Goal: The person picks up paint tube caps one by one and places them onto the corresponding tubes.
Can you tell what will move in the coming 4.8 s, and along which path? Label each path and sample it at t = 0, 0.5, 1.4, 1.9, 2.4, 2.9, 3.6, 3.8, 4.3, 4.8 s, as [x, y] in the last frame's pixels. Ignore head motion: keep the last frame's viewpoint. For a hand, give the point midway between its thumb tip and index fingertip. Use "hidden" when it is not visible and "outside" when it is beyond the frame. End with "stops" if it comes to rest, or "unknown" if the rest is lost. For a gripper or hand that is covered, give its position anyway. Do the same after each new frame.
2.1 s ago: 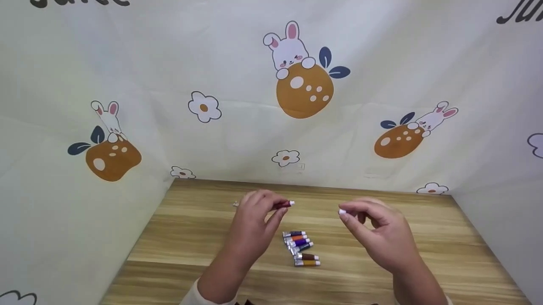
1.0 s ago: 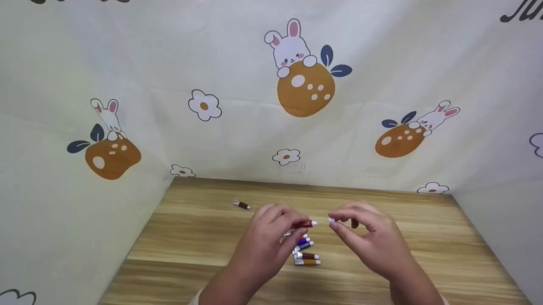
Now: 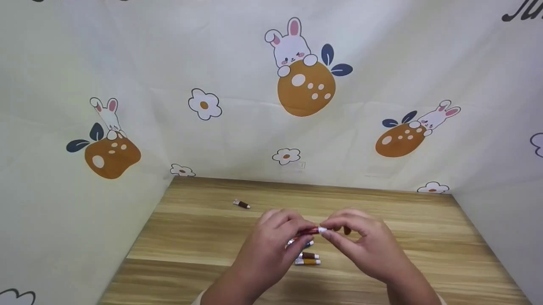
red paint tube: [310, 230] [311, 232] [309, 229] [311, 232] [313, 228] [315, 219] [298, 210] [293, 214] [285, 223] [286, 227]
small white cap: [322, 230] [323, 231] [321, 227] hidden hidden hidden [308, 207] [302, 212] [293, 221] [293, 226]
left hand: [311, 236] [313, 237] [311, 234] [313, 237] [313, 233] [307, 225] [291, 215] [286, 220] [277, 228] [276, 232]
right hand: [317, 234] [323, 232] [316, 231] [318, 236] [322, 231] [324, 222] [330, 205] [332, 205] [338, 200] [350, 199]

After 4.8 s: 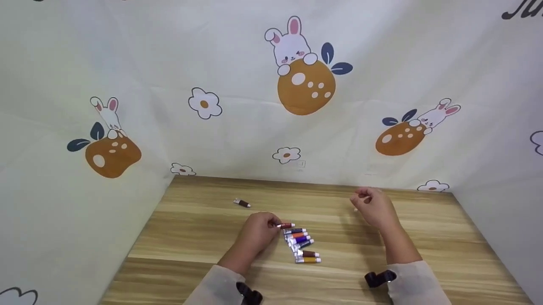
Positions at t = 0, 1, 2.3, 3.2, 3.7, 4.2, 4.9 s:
dark brown paint tube: [242, 202] [242, 202] [242, 202] [241, 206] [241, 207] [237, 210] [235, 211]
small white cap: hidden [355, 210] [354, 212] [345, 201] [341, 201] [337, 202] [336, 210]
left hand: [276, 230] [280, 229] [267, 212] [246, 208] [237, 213] [233, 215] [232, 214]
right hand: [350, 198] [351, 208] [350, 214] [340, 204] [336, 205] [331, 205] [331, 212]

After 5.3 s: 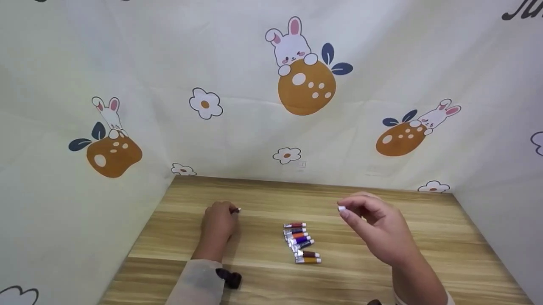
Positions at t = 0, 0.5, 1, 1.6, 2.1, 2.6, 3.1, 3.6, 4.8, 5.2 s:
dark brown paint tube: [235, 210] [243, 201] [255, 195] [268, 195] [280, 201] [292, 210] [299, 218] [305, 224] [310, 229] [307, 224]
small white cap: [342, 208] [345, 211] [345, 216] [345, 215] [343, 218] [339, 216] [334, 218] [327, 222] [321, 228] [319, 223]
left hand: [233, 214] [242, 205] [255, 198] [268, 198] [281, 205] [294, 215] [301, 222] [306, 229] [313, 233] [309, 229]
right hand: [337, 211] [341, 215] [342, 219] [341, 220] [339, 222] [335, 220] [331, 221] [322, 225] [322, 234] [320, 219]

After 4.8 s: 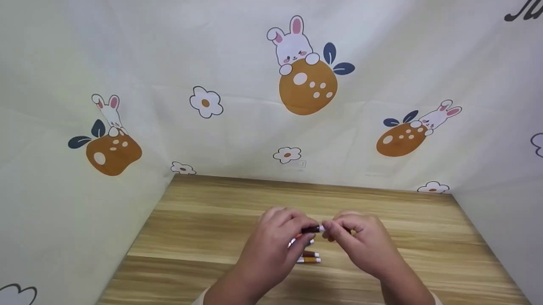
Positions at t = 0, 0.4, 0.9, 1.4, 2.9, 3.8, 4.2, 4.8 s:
dark brown paint tube: [311, 229] [308, 224] [306, 223] [308, 225] [307, 212] [296, 211] [296, 217] [295, 218]
small white cap: [322, 228] [320, 223] [317, 220] [319, 223] [317, 210] [304, 211] [303, 217] [302, 219]
left hand: [313, 233] [309, 229] [308, 227] [310, 230] [301, 220] [291, 216] [290, 222] [288, 222]
right hand: [322, 234] [321, 219] [318, 226] [314, 228] [326, 213] [340, 204] stops

